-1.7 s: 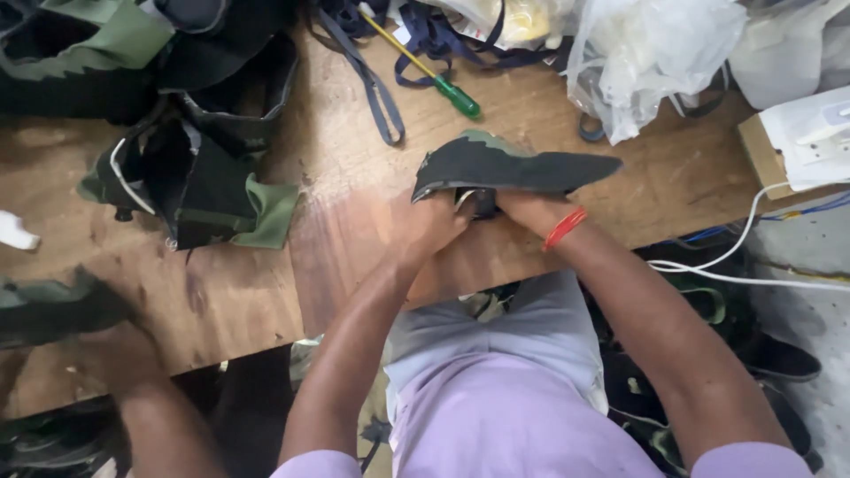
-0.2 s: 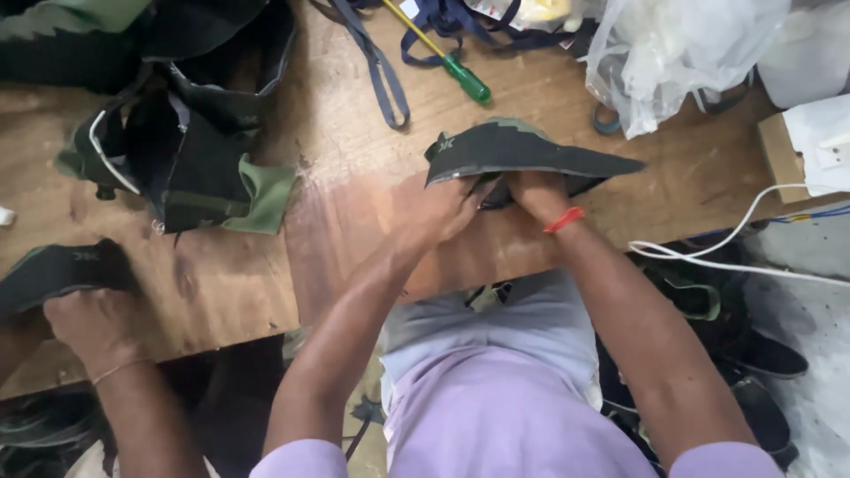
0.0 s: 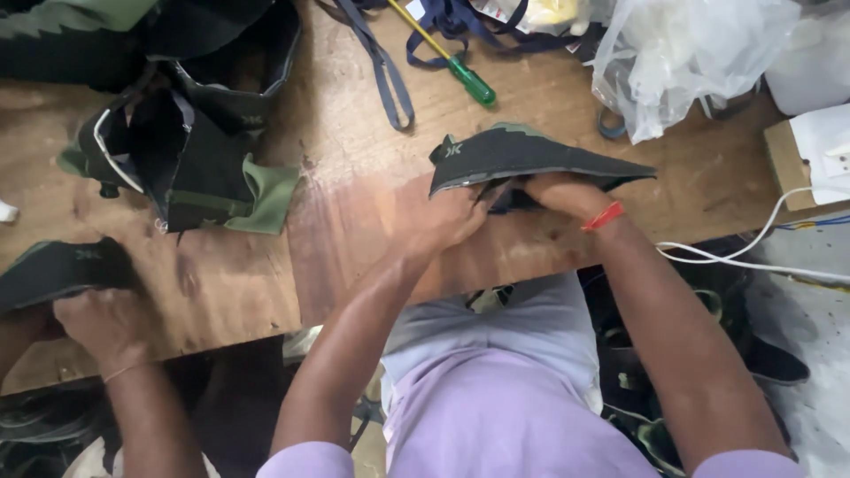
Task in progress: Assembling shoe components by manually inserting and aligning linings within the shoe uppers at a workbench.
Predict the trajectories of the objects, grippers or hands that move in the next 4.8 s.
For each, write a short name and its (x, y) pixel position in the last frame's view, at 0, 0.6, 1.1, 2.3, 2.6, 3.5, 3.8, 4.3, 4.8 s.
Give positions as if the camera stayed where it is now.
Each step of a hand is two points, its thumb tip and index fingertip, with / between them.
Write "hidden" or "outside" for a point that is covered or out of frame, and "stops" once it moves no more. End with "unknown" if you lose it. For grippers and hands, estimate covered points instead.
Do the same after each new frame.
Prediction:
black and green shoe upper: (212, 177) (212, 177) (212, 177) (212, 177) (212, 177) (206, 169) (287, 172) (537, 264) (518, 248)
left hand: (499, 191)/(505, 166) (496, 201)/(498, 187) (495, 232)/(509, 190) (523, 266)/(506, 240) (502, 236)/(515, 199) (222, 134)/(152, 125) (301, 191)/(305, 170) (496, 302)/(511, 259) (482, 321)/(491, 285)
right hand: (513, 176)/(513, 155) (522, 176)/(520, 162) (539, 202)/(521, 175) (501, 209)/(475, 189) (483, 225)/(478, 187) (473, 338)/(468, 332) (473, 316)/(475, 287) (537, 327)/(557, 252) (629, 277)/(567, 261)

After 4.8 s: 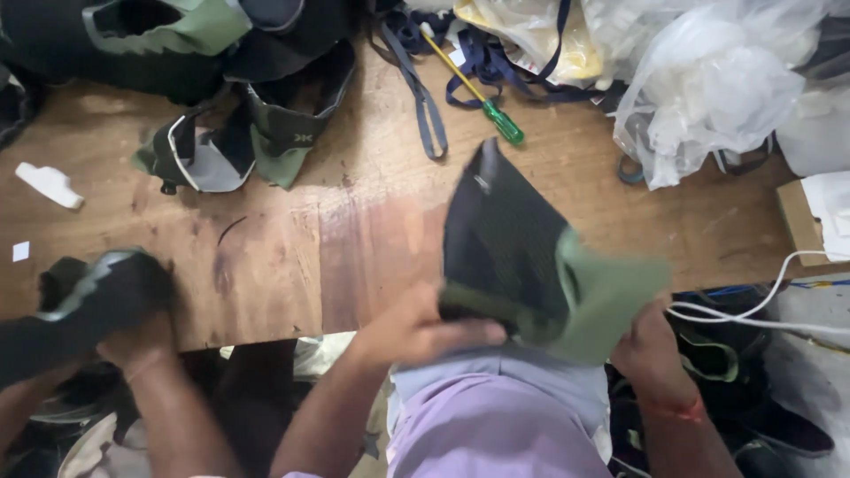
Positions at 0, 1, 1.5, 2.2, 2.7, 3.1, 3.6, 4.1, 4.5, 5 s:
black and green shoe upper: (531, 266) (397, 150) (524, 160) (531, 180) (533, 183) (520, 189) (543, 153) (536, 175) (525, 198) (537, 193)
left hand: (493, 332)/(503, 302) (473, 246)/(482, 199) (512, 225)/(510, 196) (506, 220)/(509, 205) (516, 270)/(529, 234) (532, 239)/(529, 219) (527, 221)/(521, 189) (529, 214)/(530, 202) (524, 233)/(522, 222) (521, 224)/(525, 211)
right hand: (635, 309)/(577, 293) (560, 252)/(563, 241) (548, 214)/(536, 186) (539, 200)/(539, 207) (537, 211)/(545, 206) (513, 219)/(512, 197) (526, 176)/(535, 167) (525, 202)/(523, 191) (525, 213)/(518, 189) (528, 226)/(530, 210)

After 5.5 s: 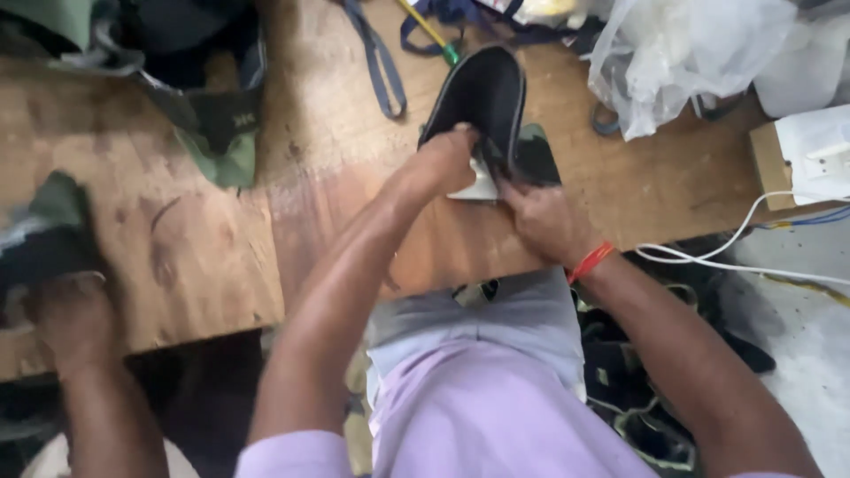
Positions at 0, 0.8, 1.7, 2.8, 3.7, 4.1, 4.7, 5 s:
black and green shoe upper: (489, 122) (506, 137) (510, 176) (501, 146) (450, 145) (484, 143) (494, 159) (505, 157)
left hand: (469, 160)/(478, 141) (476, 198)/(492, 162) (472, 228)/(494, 192) (505, 187)/(501, 173) (451, 192)/(451, 162) (503, 162)/(500, 155) (507, 171)/(508, 194) (511, 178)/(512, 181)
right hand: (519, 204)/(498, 173) (515, 198)/(507, 169) (512, 224)/(501, 198) (479, 182)/(475, 159) (467, 154)/(466, 140) (512, 155)/(508, 145) (527, 158)/(518, 143) (532, 169)/(530, 154)

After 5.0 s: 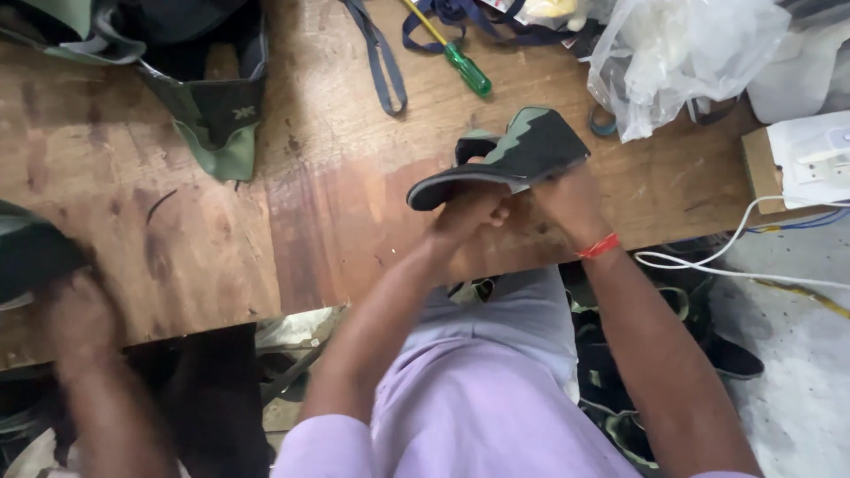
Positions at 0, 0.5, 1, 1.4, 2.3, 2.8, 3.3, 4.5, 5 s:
black and green shoe upper: (502, 159) (467, 150) (470, 176) (482, 164) (483, 166) (475, 165) (483, 166) (449, 152) (444, 131)
left hand: (508, 180)/(509, 183) (475, 160)/(488, 131) (493, 198)/(490, 163) (490, 179)/(501, 150) (487, 178)/(491, 154) (461, 189)/(463, 175) (474, 192)/(475, 174) (487, 195)/(492, 169) (487, 183)/(475, 143)
right hand: (528, 172)/(526, 156) (502, 188)/(508, 183) (507, 199)/(509, 188) (519, 192)/(524, 182) (510, 210)/(515, 191) (468, 239)/(486, 185) (509, 218)/(502, 191) (502, 149)/(509, 114) (501, 161)/(498, 154)

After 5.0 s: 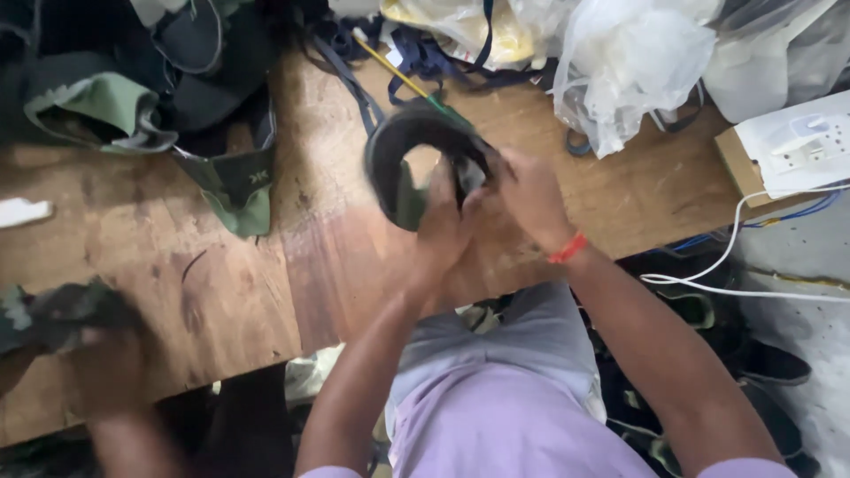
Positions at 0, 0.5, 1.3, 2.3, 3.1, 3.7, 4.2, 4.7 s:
black and green shoe upper: (432, 157) (506, 170) (514, 175) (519, 178) (530, 177) (514, 183) (592, 232) hidden
black and green shoe upper: (212, 60) (212, 60) (212, 60) (212, 60) (212, 60) (212, 60) (212, 60) (178, 28)
left hand: (478, 199)/(463, 164) (462, 196)/(457, 192) (462, 210)/(460, 193) (472, 233)/(480, 196) (513, 272)/(505, 212) (491, 266)/(492, 253) (561, 244)/(548, 247) (283, 68)/(272, 52)
right hand: (487, 177)/(484, 171) (500, 192)/(490, 177) (500, 183)/(495, 162) (521, 200)/(504, 180) (525, 194)/(507, 175) (492, 228)/(459, 211) (413, 351)/(399, 343) (466, 259)/(462, 249)

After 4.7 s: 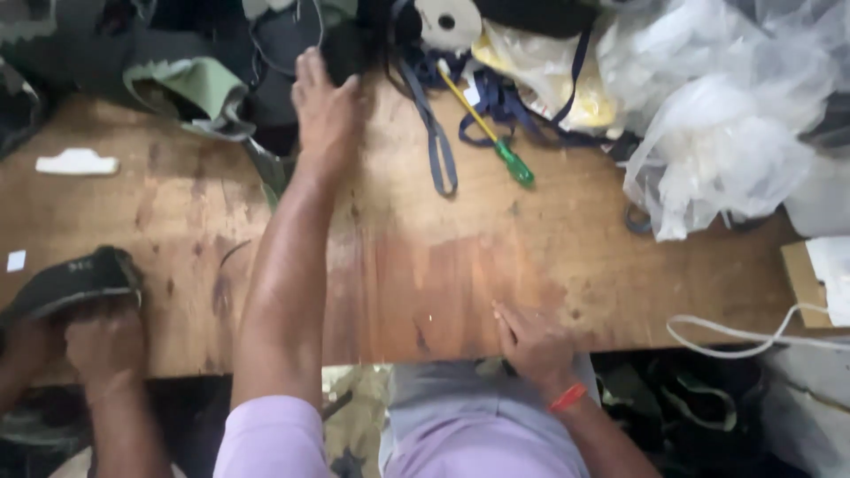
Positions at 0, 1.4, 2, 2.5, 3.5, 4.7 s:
black and green shoe upper: (299, 60) (559, 332) (553, 334) (555, 339) (563, 354) (512, 233)
left hand: (366, 102)/(360, 86) (528, 456)/(561, 416) (482, 235)/(466, 177) (485, 239)/(462, 185) (491, 243)/(479, 180) (518, 272)/(528, 249)
right hand: (501, 319)/(499, 309) (606, 298)/(596, 265) (613, 316)/(607, 281) (615, 310)/(605, 273) (617, 318)/(607, 284) (498, 278)/(491, 247)

